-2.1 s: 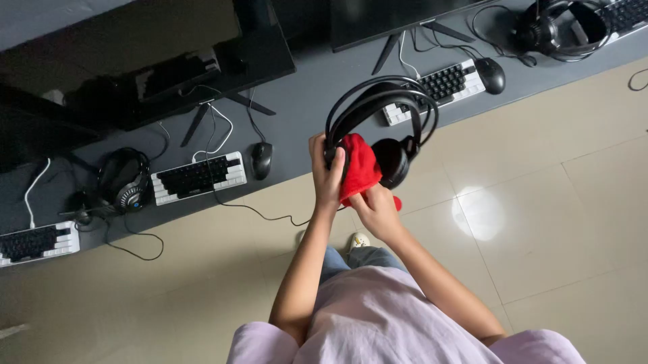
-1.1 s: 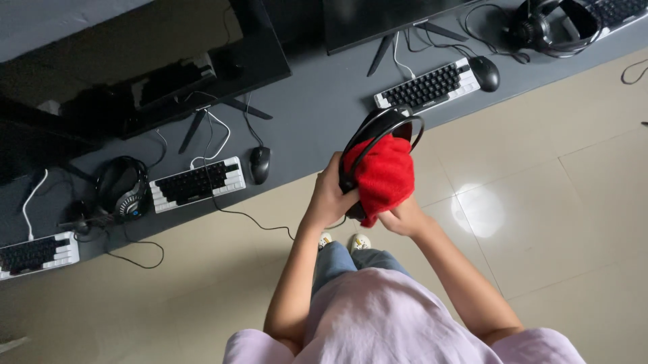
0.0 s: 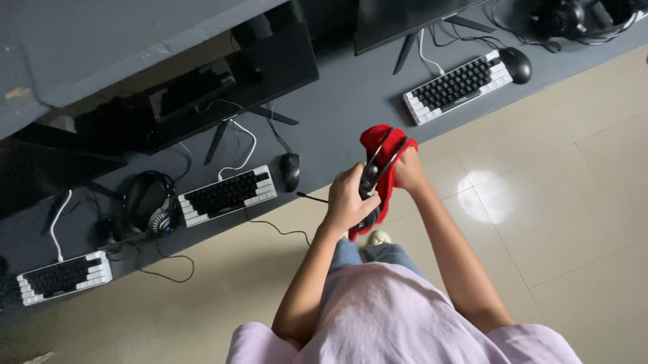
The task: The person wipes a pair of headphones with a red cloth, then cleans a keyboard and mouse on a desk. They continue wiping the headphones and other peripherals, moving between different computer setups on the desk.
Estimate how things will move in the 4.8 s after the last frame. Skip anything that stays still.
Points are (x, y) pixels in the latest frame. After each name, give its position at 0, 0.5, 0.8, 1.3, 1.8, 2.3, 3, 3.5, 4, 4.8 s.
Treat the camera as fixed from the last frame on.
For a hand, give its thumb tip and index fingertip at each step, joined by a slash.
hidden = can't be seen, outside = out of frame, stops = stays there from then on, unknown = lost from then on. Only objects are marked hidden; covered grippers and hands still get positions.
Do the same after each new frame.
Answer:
red cloth: (386, 152) (376, 160) (368, 162) (359, 163) (395, 179) (383, 144) (353, 208) (362, 173) (376, 177) (476, 133)
black headphones: (375, 174) (361, 173) (351, 175) (350, 176) (340, 168) (349, 172) (327, 166) (315, 143) (334, 131) (339, 124)
left hand: (377, 190)/(368, 178) (362, 196)/(357, 169) (355, 188)/(350, 168) (353, 194)/(353, 167) (343, 186)/(337, 159) (346, 203)/(350, 162) (340, 175)/(334, 133) (341, 148)/(320, 132) (360, 148)/(350, 128) (487, 121)/(479, 127)
right hand: (384, 153)/(383, 152) (366, 178)/(362, 169) (366, 163)/(359, 155) (379, 161)/(369, 157) (413, 166)/(400, 150) (389, 137)/(375, 130) (362, 173)/(354, 170) (377, 163)/(371, 155) (407, 168)/(381, 159) (467, 136)/(459, 125)

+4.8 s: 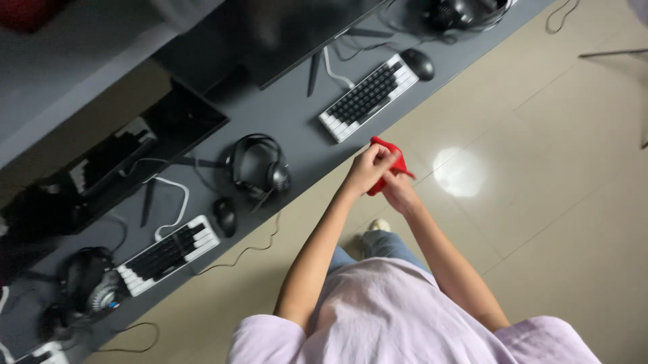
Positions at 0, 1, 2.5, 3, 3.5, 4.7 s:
red cloth: (390, 162) (424, 114) (407, 86) (404, 81) (402, 99) (436, 56)
black and white keyboard: (369, 97) (383, 97) (404, 90) (390, 97) (373, 120) (417, 79)
left hand: (393, 152)/(389, 156) (364, 141)/(339, 103) (410, 121)/(370, 79) (389, 140)/(350, 103) (363, 161)/(337, 123) (431, 102)/(408, 53)
right hand: (382, 167)/(377, 153) (418, 117)/(414, 111) (398, 101)/(385, 78) (390, 77)/(386, 69) (396, 125)/(390, 112) (438, 58)/(424, 63)

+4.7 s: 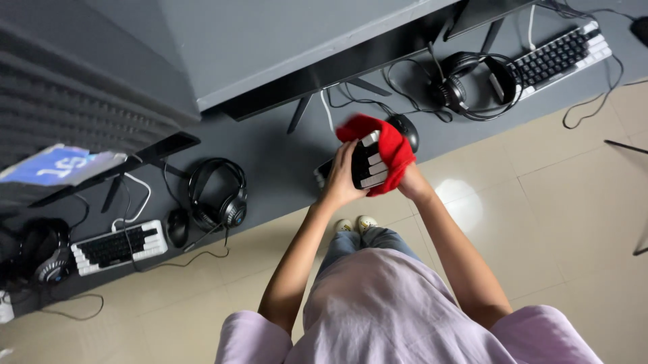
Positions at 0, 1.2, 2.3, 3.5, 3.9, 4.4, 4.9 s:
red cloth: (388, 147) (338, 171) (338, 186) (366, 179) (391, 172) (406, 166) (431, 160)
black and white keyboard: (364, 162) (307, 183) (312, 183) (325, 159) (352, 155) (333, 169) (336, 164)
left hand: (370, 189)/(356, 140) (329, 198)/(319, 175) (318, 213)/(305, 170) (338, 190)/(327, 155) (362, 183)/(337, 124) (359, 187)/(365, 139) (363, 175)/(361, 129)
right hand: (387, 150)/(377, 147) (324, 197)/(320, 174) (320, 202)/(310, 176) (356, 162)/(350, 159) (388, 159)/(380, 150) (422, 159)/(411, 148) (458, 146)/(434, 135)

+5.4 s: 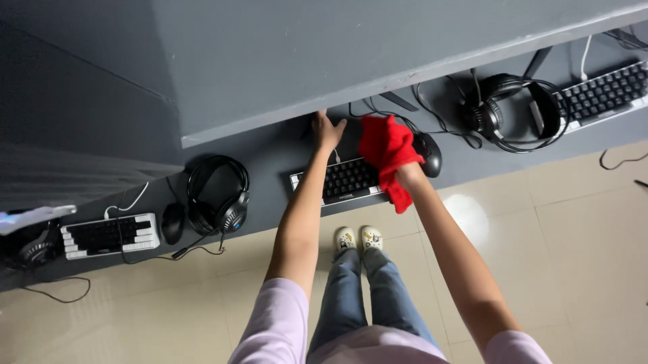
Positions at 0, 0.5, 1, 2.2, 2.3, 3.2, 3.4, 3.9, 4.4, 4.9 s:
red cloth: (389, 152) (372, 131) (356, 138) (352, 150) (354, 151) (411, 166) (444, 177) (461, 172) (401, 133) (376, 119)
left hand: (345, 120)/(321, 105) (351, 134)/(350, 133) (328, 126)/(328, 119) (332, 118)/(329, 117) (324, 117)/(322, 116) (358, 130)/(360, 122) (361, 122)/(366, 110) (376, 129)/(374, 128) (394, 139)/(386, 144) (382, 140)/(381, 135)
right hand: (391, 145)/(387, 133) (362, 101)/(353, 100) (349, 121)/(339, 121) (334, 142)/(333, 136) (336, 144)/(334, 138) (385, 156)/(389, 142) (410, 161)/(418, 142) (425, 179)/(442, 141) (389, 137)/(387, 125) (361, 127)/(364, 120)

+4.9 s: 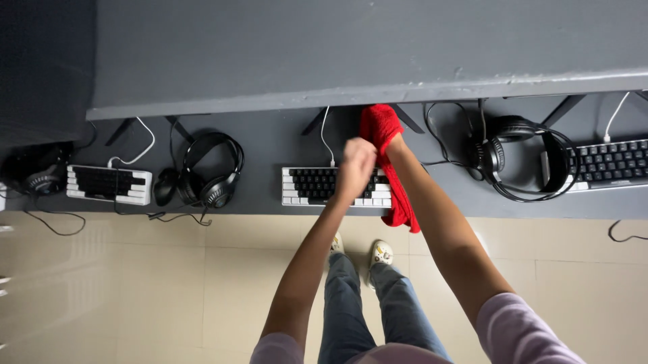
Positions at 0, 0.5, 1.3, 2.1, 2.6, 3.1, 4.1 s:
red cloth: (383, 136) (388, 165) (406, 182) (432, 201) (451, 199) (517, 240) (440, 203)
left hand: (379, 159)/(380, 153) (374, 118)/(371, 118) (369, 120)/(374, 128) (409, 156)/(414, 154) (403, 159)/(411, 158) (403, 159)/(410, 158) (434, 202)/(428, 180)
right hand: (366, 141)/(370, 134) (366, 169)/(369, 158) (394, 177)/(393, 162) (413, 198)/(414, 177) (431, 191)/(434, 176) (475, 221)/(503, 197) (428, 196)/(436, 181)

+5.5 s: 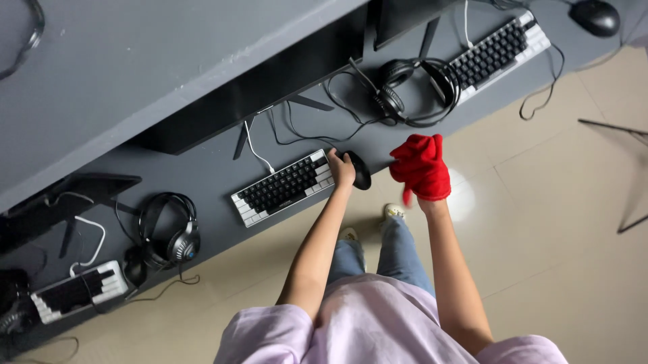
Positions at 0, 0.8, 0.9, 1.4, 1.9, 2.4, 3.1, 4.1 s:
red cloth: (421, 169) (419, 144) (416, 145) (373, 118) (331, 133) (345, 137) (394, 141) (392, 141)
black wired mouse: (356, 170) (358, 162) (359, 162) (354, 158) (347, 153) (339, 147) stops
black headphone cable: (330, 91) (330, 91) (330, 91) (336, 116) (338, 138) (340, 134) (353, 127) (349, 120)
left hand: (347, 153)/(335, 148) (340, 139)/(327, 134) (337, 134)/(323, 131) (352, 131)/(356, 130) (358, 161)/(359, 162) (308, 136)/(313, 131) (313, 111)/(321, 112) (364, 125)/(373, 123)
right hand: (391, 173)/(399, 153) (406, 149)/(389, 135) (404, 146)/(385, 132) (373, 97)/(355, 103) (293, 92)/(283, 98) (327, 114)/(321, 121) (395, 151)/(387, 135) (385, 155)/(381, 150)

